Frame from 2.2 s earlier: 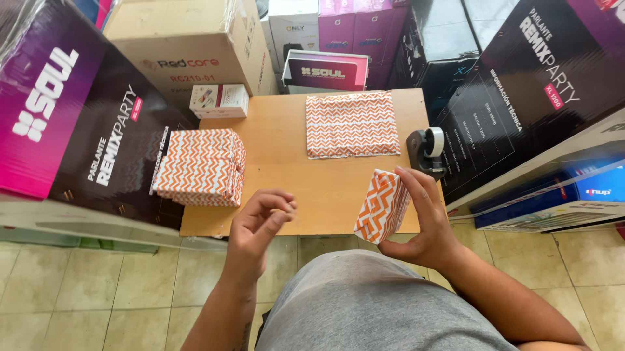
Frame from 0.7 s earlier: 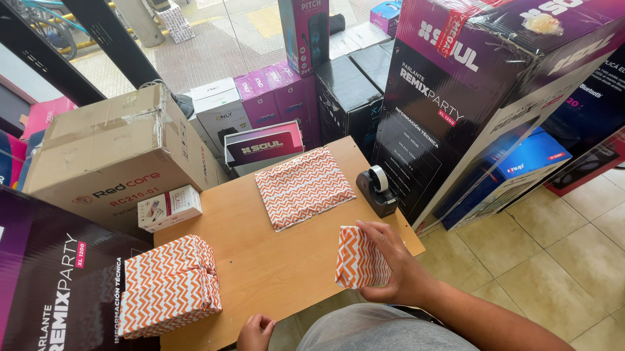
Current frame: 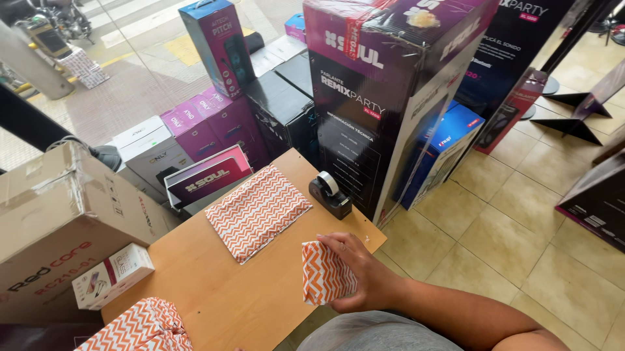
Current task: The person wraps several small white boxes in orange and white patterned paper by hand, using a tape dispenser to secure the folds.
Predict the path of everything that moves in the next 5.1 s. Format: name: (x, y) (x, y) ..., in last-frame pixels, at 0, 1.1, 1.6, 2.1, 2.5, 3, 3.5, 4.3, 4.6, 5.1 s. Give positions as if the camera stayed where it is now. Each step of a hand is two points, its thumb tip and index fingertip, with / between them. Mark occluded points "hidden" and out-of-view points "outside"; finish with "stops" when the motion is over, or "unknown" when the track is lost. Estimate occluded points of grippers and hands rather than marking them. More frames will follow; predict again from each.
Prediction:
orange and white zigzag wrapping paper: (326, 273) (306, 282) (311, 278) (324, 263) (323, 269) (330, 288) (340, 304) (326, 292) (325, 301) (319, 311)
left hand: (268, 329)/(264, 330) (287, 302)/(272, 286) (270, 315)/(259, 315) (297, 322)/(292, 319) (270, 323)/(275, 309) (272, 339)/(260, 329) (288, 337)/(298, 320) outside/(271, 325) outside/(267, 316) outside/(297, 340)
right hand: (333, 303)/(320, 238) (318, 311)/(305, 256) (360, 251)/(344, 245) (366, 232)/(341, 232) (359, 275)/(345, 215) (378, 303)/(346, 222) (389, 321)/(353, 236) (376, 302)/(348, 217) (368, 305)/(344, 217) (352, 319)/(313, 239)

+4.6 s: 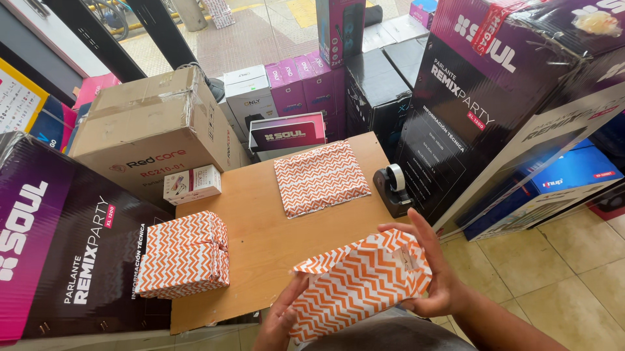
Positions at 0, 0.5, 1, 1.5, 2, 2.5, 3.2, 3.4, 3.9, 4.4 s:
orange and white zigzag wrapping paper: (359, 282) (350, 287) (339, 289) (347, 268) (338, 263) (303, 265) (237, 273) (232, 279) (271, 271) (315, 236)
small white product box: hidden (373, 265) (356, 269) (369, 253) (380, 240) (389, 228) (381, 222) (363, 240) (373, 241) (373, 241)
left hand: (289, 310)/(300, 271) (324, 323)/(321, 303) (328, 300)/(334, 283) (302, 281)/(306, 276) (276, 288)/(279, 276) (235, 295)/(236, 285) (196, 319)/(191, 314) (187, 327)/(185, 326) (217, 316)/(216, 312) (225, 306)/(194, 295)
right hand: (402, 303)/(410, 212) (380, 308)/(370, 221) (384, 313)/(350, 220) (382, 248)/(356, 238) (406, 215)/(351, 219) (403, 215)/(361, 213) (379, 219)/(384, 207) (362, 254)/(376, 219) (345, 245)/(332, 233) (370, 217)/(369, 210)

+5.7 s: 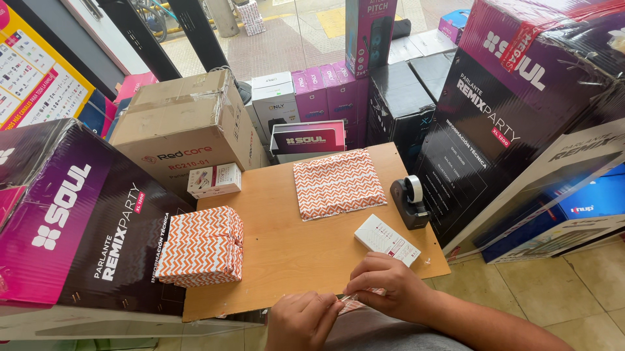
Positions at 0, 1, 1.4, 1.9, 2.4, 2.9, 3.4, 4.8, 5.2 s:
orange and white zigzag wrapping paper: (350, 302) (346, 315) (351, 313) (352, 313) (345, 305) (328, 308) (322, 304) (329, 266) (332, 253)
left hand: (339, 301)/(333, 303) (341, 312)/(336, 313) (345, 309)/(338, 306) (348, 304)/(345, 307) (333, 308)/(325, 309) (285, 309)/(287, 307) (273, 311)/(282, 303) (242, 289)/(226, 269) (290, 294)/(291, 283)
right hand: (349, 292)/(346, 293) (356, 305)/(350, 308) (352, 304)/(357, 303) (356, 301)/(355, 302) (356, 293)/(354, 296) (351, 289)/(347, 290) (349, 288)/(346, 286) (394, 245)/(394, 249) (401, 236)/(399, 238)

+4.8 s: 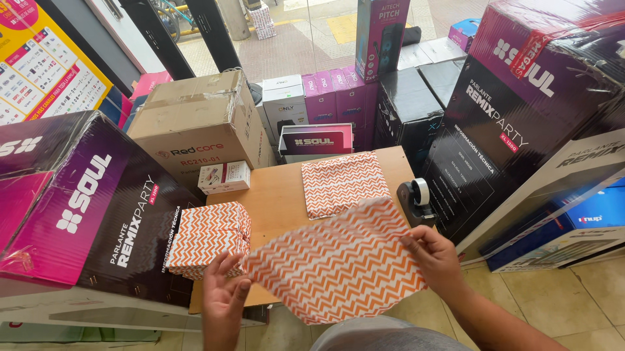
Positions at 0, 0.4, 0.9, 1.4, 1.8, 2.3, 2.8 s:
orange and white zigzag wrapping paper: (337, 262) (340, 250) (320, 266) (315, 286) (336, 246) (338, 175) (347, 190)
left hand: (252, 280)/(237, 261) (298, 288)/(299, 278) (264, 294)/(268, 293) (280, 329)/(274, 300) (307, 285)/(301, 263) (327, 208)/(316, 203) (329, 216)/(309, 200)
right hand: (403, 243)/(402, 247) (409, 235)/(407, 237) (369, 265)/(366, 270) (360, 288)/(358, 287) (383, 261)/(396, 239) (398, 262)/(408, 239) (399, 294)/(401, 253)

